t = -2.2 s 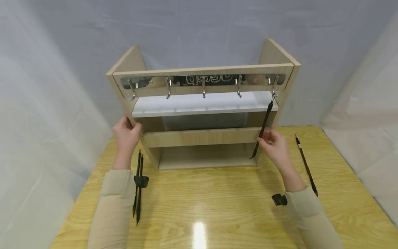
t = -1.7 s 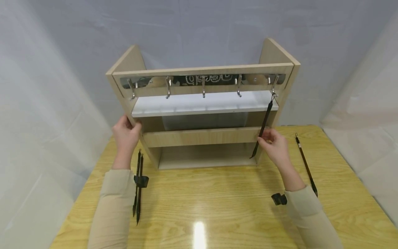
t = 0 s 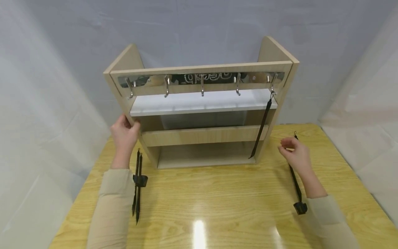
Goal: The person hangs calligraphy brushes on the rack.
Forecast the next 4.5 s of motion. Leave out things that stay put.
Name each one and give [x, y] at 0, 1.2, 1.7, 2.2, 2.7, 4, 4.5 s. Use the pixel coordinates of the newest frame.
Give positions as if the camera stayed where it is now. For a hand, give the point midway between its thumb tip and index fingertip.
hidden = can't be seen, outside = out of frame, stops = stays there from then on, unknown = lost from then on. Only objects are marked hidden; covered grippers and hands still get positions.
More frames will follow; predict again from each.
black calligraphy brush: [292, 172] [292, 172] [292, 172] [292, 172] [292, 172] [290, 153] [289, 150]
right hand: [272, 144] [282, 157] [282, 163] [281, 165] [282, 164] [283, 149] [282, 149]

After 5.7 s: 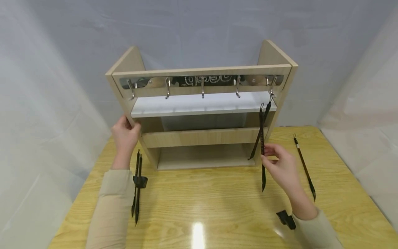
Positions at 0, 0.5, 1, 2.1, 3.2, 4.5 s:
black calligraphy brush: [262, 149] [253, 143] [247, 142] [244, 140] [234, 131] [233, 130]
right hand: [255, 151] [246, 146] [241, 145] [237, 141] [229, 136] [225, 135]

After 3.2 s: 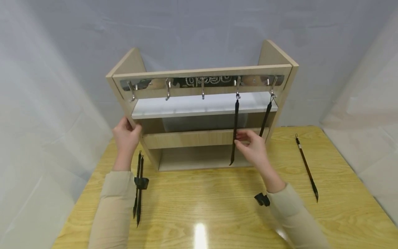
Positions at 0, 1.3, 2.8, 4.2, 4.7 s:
right hand: [230, 137] [226, 136] [233, 138] [276, 150] [287, 153]

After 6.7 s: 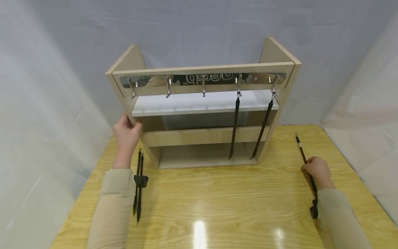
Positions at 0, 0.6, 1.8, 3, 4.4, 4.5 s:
brown calligraphy brush with white label: [307, 166] [307, 166] [303, 153] [291, 144] [252, 144] [249, 143]
right hand: [296, 163] [298, 164] [295, 153] [280, 152] [245, 154] [242, 154]

